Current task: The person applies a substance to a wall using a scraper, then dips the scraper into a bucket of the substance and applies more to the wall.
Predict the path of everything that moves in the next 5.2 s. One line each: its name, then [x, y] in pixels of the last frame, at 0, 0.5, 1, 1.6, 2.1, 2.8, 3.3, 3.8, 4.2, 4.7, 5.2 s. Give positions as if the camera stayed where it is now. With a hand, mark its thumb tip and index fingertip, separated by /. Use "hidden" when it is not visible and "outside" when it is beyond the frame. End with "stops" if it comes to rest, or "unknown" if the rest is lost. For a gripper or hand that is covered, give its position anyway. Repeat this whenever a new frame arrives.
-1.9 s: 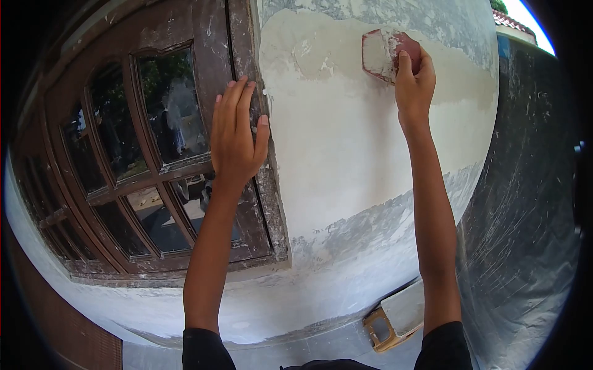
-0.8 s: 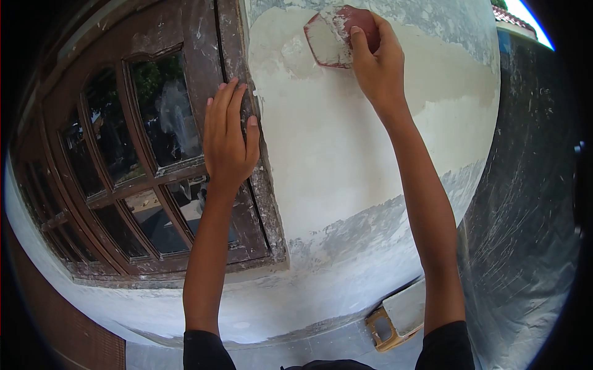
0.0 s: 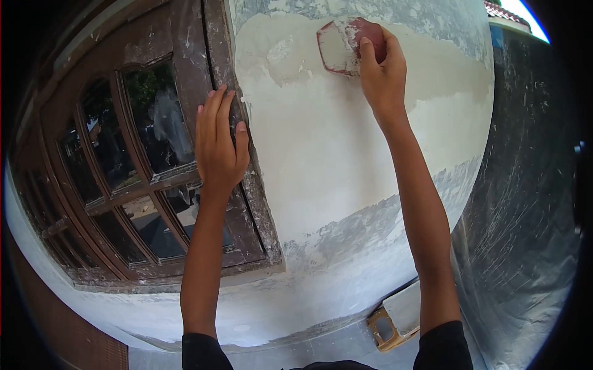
red plastic scraper: [350, 46] [361, 52] [345, 52] [343, 60] [409, 58] [397, 52] [409, 57] [415, 64] [326, 57] [346, 50] [333, 64]
right hand: [364, 39]/[369, 29] [379, 44]/[379, 35] [362, 43]/[363, 31] [357, 54]/[363, 40] [425, 58]/[425, 52] [411, 50]/[412, 43] [417, 53]/[417, 46] [428, 61]/[427, 56] [341, 49]/[342, 32] [356, 43]/[359, 30] [351, 54]/[355, 39]

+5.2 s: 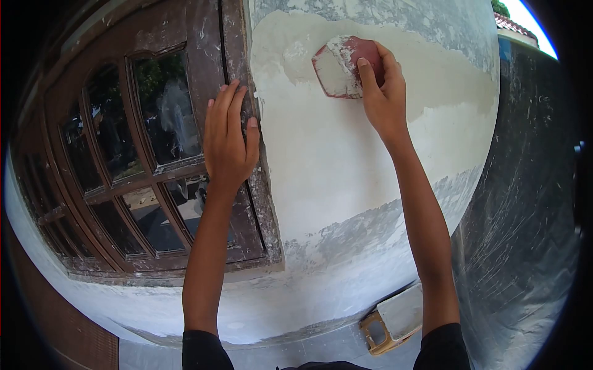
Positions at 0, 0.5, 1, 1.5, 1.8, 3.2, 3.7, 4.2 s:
red plastic scraper: [347, 67] [344, 60] [345, 65] [361, 49] [345, 58] [324, 72] [333, 66] [406, 70]
right hand: [366, 58]/[370, 43] [362, 52]/[365, 38] [361, 61]/[367, 45] [374, 44]/[376, 32] [362, 54]/[367, 39] [344, 66]/[352, 47] [362, 59]/[368, 44] [421, 73]/[421, 65]

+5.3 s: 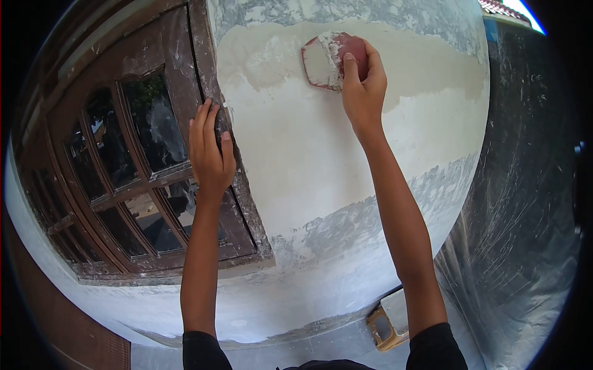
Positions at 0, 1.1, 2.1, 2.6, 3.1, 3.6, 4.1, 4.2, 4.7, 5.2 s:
red plastic scraper: [334, 61] [355, 62] [417, 90] [448, 143] [448, 223] [427, 287] [421, 308] [419, 310] [418, 314] [422, 303]
left hand: [223, 131]/[215, 106] [232, 135]/[220, 110] [282, 156]/[267, 125] [368, 175]/[365, 146] [420, 239]/[418, 224] [400, 298]/[397, 290] [392, 328]/[387, 322] [392, 330]/[387, 324] stops
right hand: [351, 55]/[358, 41] [370, 59]/[375, 48] [427, 88]/[430, 85] [459, 144]/[457, 140] [455, 218]/[453, 213] [432, 284]/[430, 282] [425, 305]/[424, 302] [424, 307]/[422, 304] [422, 311]/[418, 310] [427, 303]/[424, 301]

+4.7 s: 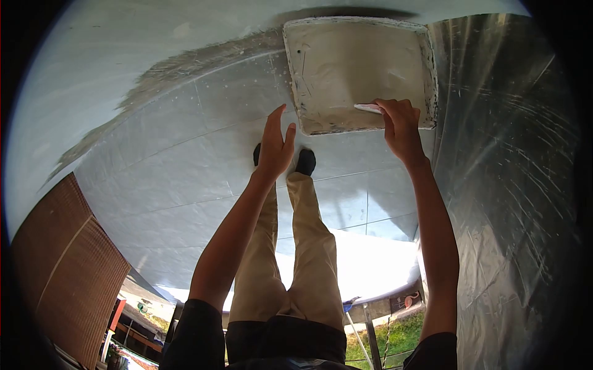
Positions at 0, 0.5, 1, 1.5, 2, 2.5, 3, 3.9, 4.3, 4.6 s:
red plastic scraper: [372, 108] [395, 86] [391, 110] [390, 111] [395, 110] [402, 111] [416, 106] hidden hidden hidden
right hand: [386, 109]/[377, 100] [406, 94]/[401, 83] [402, 110]/[395, 102] [402, 107]/[393, 100] [406, 106]/[394, 98] [410, 99]/[401, 91] [435, 102]/[424, 95] unknown

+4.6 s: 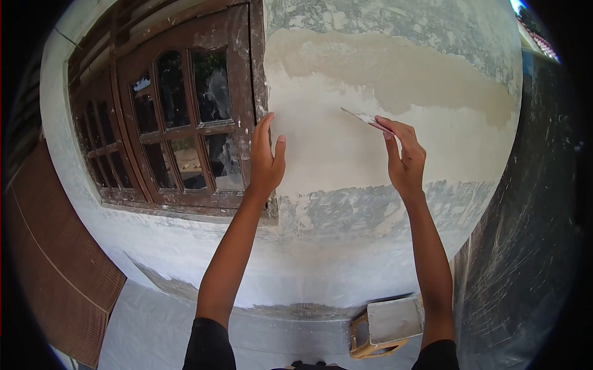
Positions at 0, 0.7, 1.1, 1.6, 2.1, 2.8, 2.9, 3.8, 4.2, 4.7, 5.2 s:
red plastic scraper: [369, 120] [279, 70] [283, 75] [292, 86] [298, 116] [281, 61] [282, 61] [292, 52] [362, 45] [300, 63] [324, 52]
left hand: [282, 135]/[272, 114] [244, 94]/[238, 76] [244, 90]/[239, 71] [248, 91]/[243, 71] [255, 91]/[250, 71] [257, 94]/[252, 73] unknown
right hand: [387, 133]/[381, 119] [298, 88]/[279, 73] [298, 96]/[285, 82] [303, 108]/[295, 95] [310, 136]/[300, 123] [285, 58]/[294, 41] [285, 58]/[295, 42] [298, 49]/[310, 34] [363, 41]/[379, 36] [307, 57]/[318, 41] [324, 48]/[336, 37]

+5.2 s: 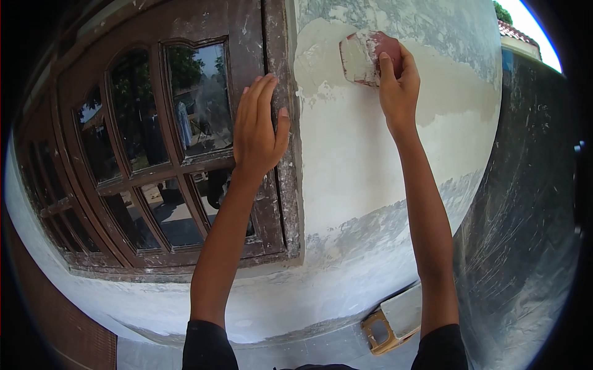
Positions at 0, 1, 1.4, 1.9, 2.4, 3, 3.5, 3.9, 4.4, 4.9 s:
red plastic scraper: [370, 57] [332, 73] [347, 63] [332, 70] [340, 68] [332, 50] [334, 55] [352, 60] [368, 54] [386, 46]
right hand: [377, 53]/[382, 40] [348, 66]/[352, 46] [361, 57]/[365, 40] [344, 65]/[352, 43] [351, 65]/[360, 44] [343, 49]/[354, 28] [346, 52]/[358, 33] [367, 57]/[375, 39] [382, 50]/[390, 38] [399, 41]/[405, 35]

